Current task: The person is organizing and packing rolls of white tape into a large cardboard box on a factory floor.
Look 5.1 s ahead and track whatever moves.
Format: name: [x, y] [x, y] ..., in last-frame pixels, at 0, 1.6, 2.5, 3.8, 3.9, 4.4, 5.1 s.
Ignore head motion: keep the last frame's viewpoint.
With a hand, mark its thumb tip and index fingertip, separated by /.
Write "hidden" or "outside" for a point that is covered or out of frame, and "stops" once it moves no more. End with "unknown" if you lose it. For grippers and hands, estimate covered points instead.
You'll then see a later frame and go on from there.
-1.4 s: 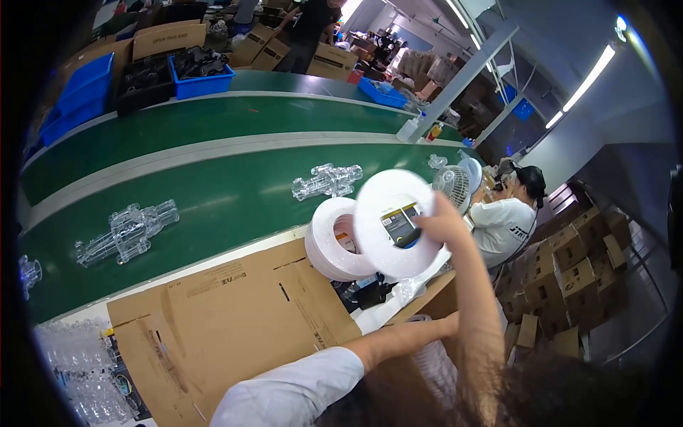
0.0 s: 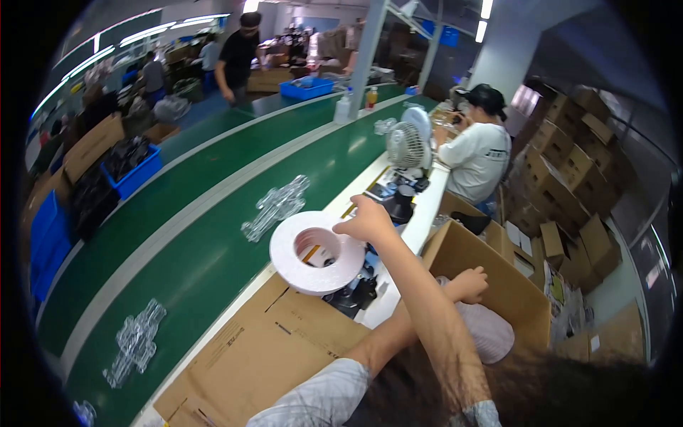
white tape roll: [317, 251] [301, 246] stops
white tape roll: hidden hidden hidden [461, 295] [460, 295] [466, 288] [443, 311]
left hand: [477, 298]/[477, 293] [446, 293]/[441, 294] [469, 298]/[455, 297] [461, 269]/[461, 286] [461, 268]/[461, 285] [473, 286]/[466, 291] [457, 297]/[446, 306]
right hand: [342, 231]/[358, 204] [468, 335]/[471, 334] [467, 295]/[462, 294] [504, 283]/[491, 288] stops

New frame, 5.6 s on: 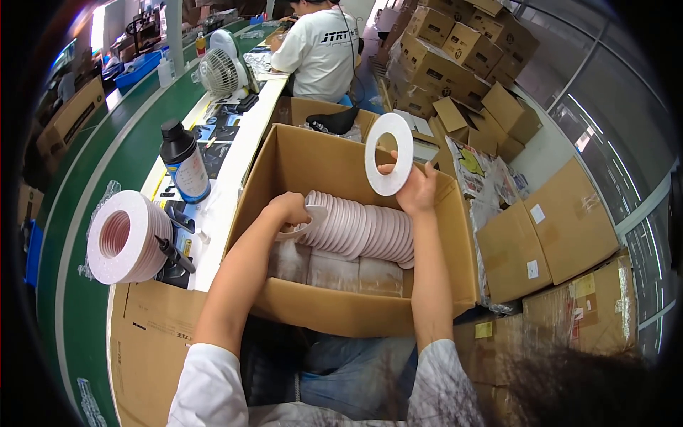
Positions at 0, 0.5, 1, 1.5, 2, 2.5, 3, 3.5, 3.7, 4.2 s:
white tape roll: [388, 154] [383, 176] [389, 186] [436, 154] [350, 188] [380, 163] [415, 147] [340, 193] [413, 161] [354, 171]
white tape roll: [302, 222] [301, 224] [313, 214] [322, 184] [315, 179] [324, 189] [316, 206] [311, 202] [309, 198] [304, 199]
left hand: [306, 221]/[297, 220] [311, 226]/[301, 224] [314, 222]/[306, 216] [326, 192]/[317, 189] [321, 190]/[313, 183] [326, 201]/[316, 193] [324, 207]/[311, 199] [318, 204]/[304, 199] [312, 204]/[301, 198] [306, 207]/[296, 197]
right hand: [426, 160]/[391, 156] [396, 170]/[395, 161] [385, 181]/[385, 181] [405, 170]/[408, 171] [365, 192]/[367, 192] [373, 191]/[374, 190] [383, 172]/[383, 172] [348, 198]/[352, 199] [361, 179]/[367, 172] [353, 181]/[355, 177]

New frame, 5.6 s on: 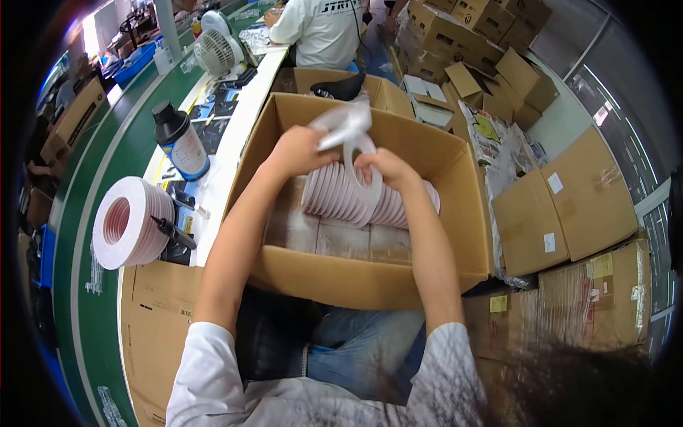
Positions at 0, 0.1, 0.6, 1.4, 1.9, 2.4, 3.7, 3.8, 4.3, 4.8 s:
white tape roll: [363, 171] [365, 180] [359, 194] [353, 188] [352, 188] [353, 200] [356, 157] [357, 158] [383, 135] [137, 140]
white tape roll: [339, 128] [337, 141] [332, 159] [337, 140] [314, 97] [345, 122] [356, 142] [354, 148] [374, 132] [80, 174]
left hand: [332, 152]/[315, 145] [333, 149]/[320, 141] [324, 162]/[312, 154] [329, 161]/[319, 153] [332, 138]/[318, 137] [338, 155]/[325, 152] [347, 142]/[347, 144] [348, 146]/[350, 147] [318, 117]/[334, 130] [351, 130]/[350, 143]
right hand: [360, 166]/[362, 173] [362, 169]/[363, 175] [351, 186]/[351, 195] [352, 182]/[352, 191] [351, 177]/[352, 186] [355, 190]/[355, 197] [376, 144]/[399, 120] [372, 149]/[395, 122] [400, 137]/[409, 123] [145, 120]/[150, 96]

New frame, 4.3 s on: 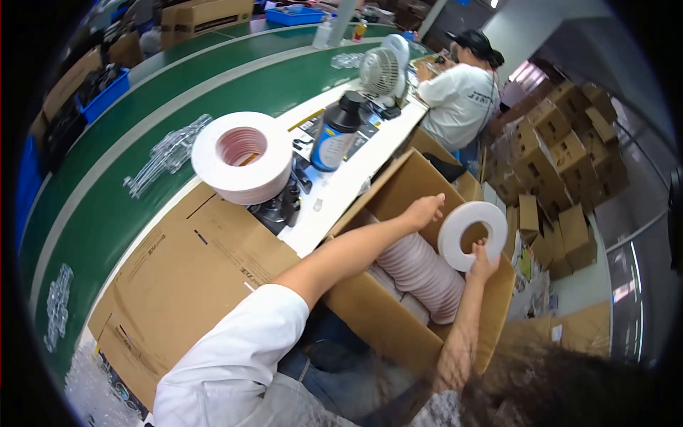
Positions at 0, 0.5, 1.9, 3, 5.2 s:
white tape roll: [473, 239] [331, 105] hidden hidden hidden
white tape roll: [473, 235] [311, 92] [275, 152] stops
left hand: [448, 199]/[447, 214] [458, 222]/[447, 229] [439, 237]/[455, 222] [455, 245]/[440, 250] [425, 237]/[450, 228]
right hand: [484, 248]/[495, 242] [359, 102]/[368, 85] [506, 271]/[493, 255] [502, 254]/[484, 231] [507, 259]/[490, 239]

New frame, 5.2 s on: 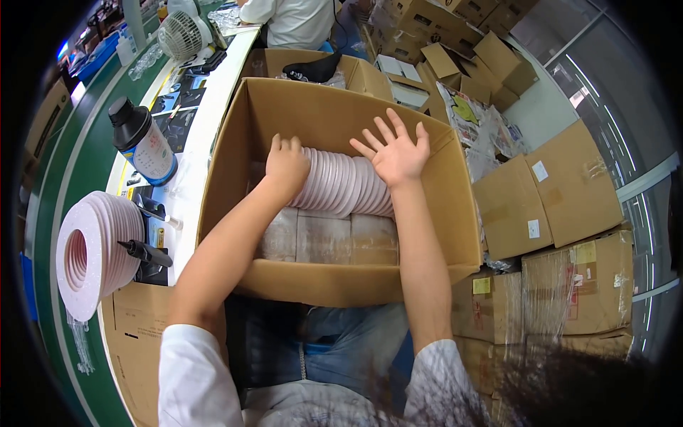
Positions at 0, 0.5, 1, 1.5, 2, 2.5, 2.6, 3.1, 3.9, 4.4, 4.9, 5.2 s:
white tape roll: hidden hidden hidden hidden [286, 177] [336, 145] [338, 151] [349, 172] [343, 144] [328, 151] [330, 169] [344, 167]
white tape roll: hidden hidden hidden hidden [281, 177] [332, 144] [335, 149] [346, 170] [339, 144] [323, 150] [314, 163] [312, 164]
left hand: [307, 159]/[327, 130] [316, 176]/[335, 141] [295, 172]/[290, 172] [290, 177]/[280, 170] [287, 167]/[285, 174] [327, 165]/[322, 166] [327, 176]/[325, 172] [323, 206]/[330, 188] [301, 158]/[298, 156] [328, 137]/[331, 156] [321, 143]/[324, 158] [301, 135]/[312, 149]

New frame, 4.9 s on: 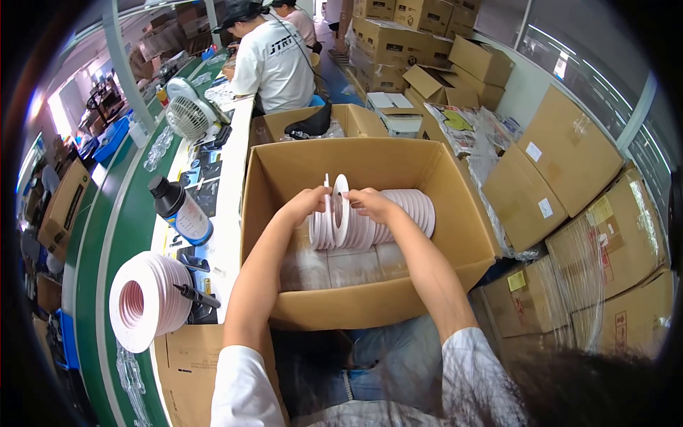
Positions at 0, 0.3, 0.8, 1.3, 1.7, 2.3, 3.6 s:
white tape roll: [340, 209] [353, 205] [347, 199] [349, 172] [368, 196] [380, 172] [363, 187]
white tape roll: [327, 207] [325, 208] [314, 204] [313, 205] [314, 206] [326, 193] [317, 190]
left hand: [328, 189]/[334, 201] [310, 186]/[322, 196] [307, 182]/[314, 196] [308, 181]/[314, 197] [307, 180]/[312, 198] [326, 206]/[313, 201] [314, 205]/[308, 200]
right hand: [342, 194]/[341, 203] [352, 184]/[349, 195] [360, 178]/[351, 194] [366, 170]/[356, 173] [372, 170]/[367, 185] [374, 179]/[377, 181] [365, 192]/[368, 191]

